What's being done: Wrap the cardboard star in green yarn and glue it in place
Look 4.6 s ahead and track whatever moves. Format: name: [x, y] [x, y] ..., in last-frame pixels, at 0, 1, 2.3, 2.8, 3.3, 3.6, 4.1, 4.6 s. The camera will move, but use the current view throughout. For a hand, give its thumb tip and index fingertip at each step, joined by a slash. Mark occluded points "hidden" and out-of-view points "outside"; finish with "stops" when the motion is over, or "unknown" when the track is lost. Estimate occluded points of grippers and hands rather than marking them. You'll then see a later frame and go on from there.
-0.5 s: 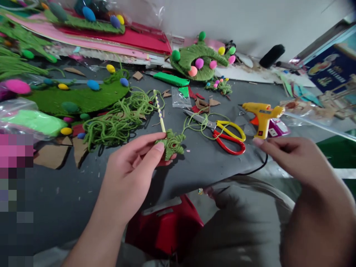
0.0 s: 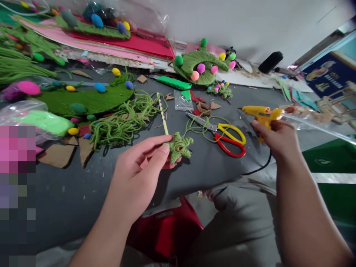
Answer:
green yarn-wrapped cardboard star: [180, 148] [173, 140] stops
yellow hot glue gun: [263, 117] [221, 159] stops
left hand: [173, 144]/[173, 137] [168, 141]/[165, 133] stops
right hand: [253, 120]/[256, 124] [204, 168]/[202, 171] [205, 171]/[202, 175] [204, 168]/[203, 175] [204, 168]/[203, 173] [204, 169]/[203, 173] [204, 170]/[201, 172] [204, 170]/[206, 178]

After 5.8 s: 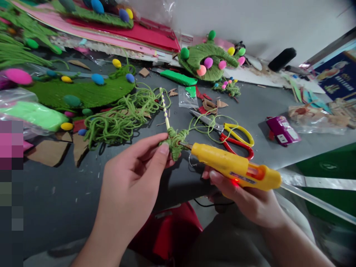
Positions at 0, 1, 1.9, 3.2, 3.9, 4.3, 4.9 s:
green yarn-wrapped cardboard star: [176, 142] [181, 142] [182, 146] [182, 148] [182, 148] [179, 146] [177, 145]
yellow hot glue gun: [236, 168] hidden [270, 123] stops
left hand: [173, 144]/[167, 134] [176, 142]/[171, 134] [177, 147]/[174, 138] [179, 148]/[174, 138] [178, 148]/[175, 139] [178, 147]/[174, 138] [185, 154]/[174, 138]

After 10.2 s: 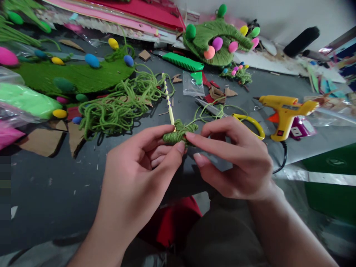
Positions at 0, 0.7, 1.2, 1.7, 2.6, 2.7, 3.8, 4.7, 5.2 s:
green yarn-wrapped cardboard star: [181, 133] [181, 133] [180, 134] [181, 135] [188, 140] [188, 140] [189, 142] [186, 145] [185, 143]
left hand: [187, 142]/[177, 127] [189, 143]/[178, 128] [188, 143]/[177, 127] [187, 143]/[176, 128] [193, 153]/[184, 135] [193, 153]/[185, 135] [192, 153]/[186, 135] [188, 145]/[183, 135] [187, 145]/[184, 134]
right hand: [201, 154]/[187, 142] [199, 156]/[187, 140] [197, 156]/[187, 140] [201, 157]/[191, 145] [196, 145]/[195, 130] [196, 144]/[195, 131] [192, 141]/[193, 134] [193, 145]/[187, 136] [193, 148]/[186, 134]

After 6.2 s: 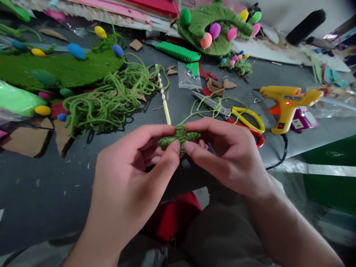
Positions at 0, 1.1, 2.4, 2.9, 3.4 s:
right hand: [186, 146]/[182, 133] [184, 148]/[181, 135] [183, 135]/[181, 135] [185, 136]/[184, 127] [180, 146]/[184, 129]

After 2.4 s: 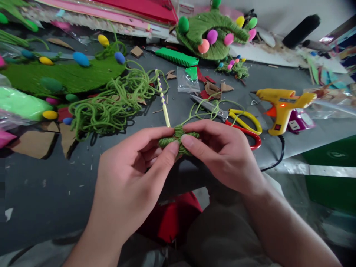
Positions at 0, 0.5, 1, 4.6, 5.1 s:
right hand: [181, 137]/[179, 137] [183, 138]/[182, 130] [179, 147]/[182, 131] [200, 135]/[200, 139] [262, 91]/[265, 95]

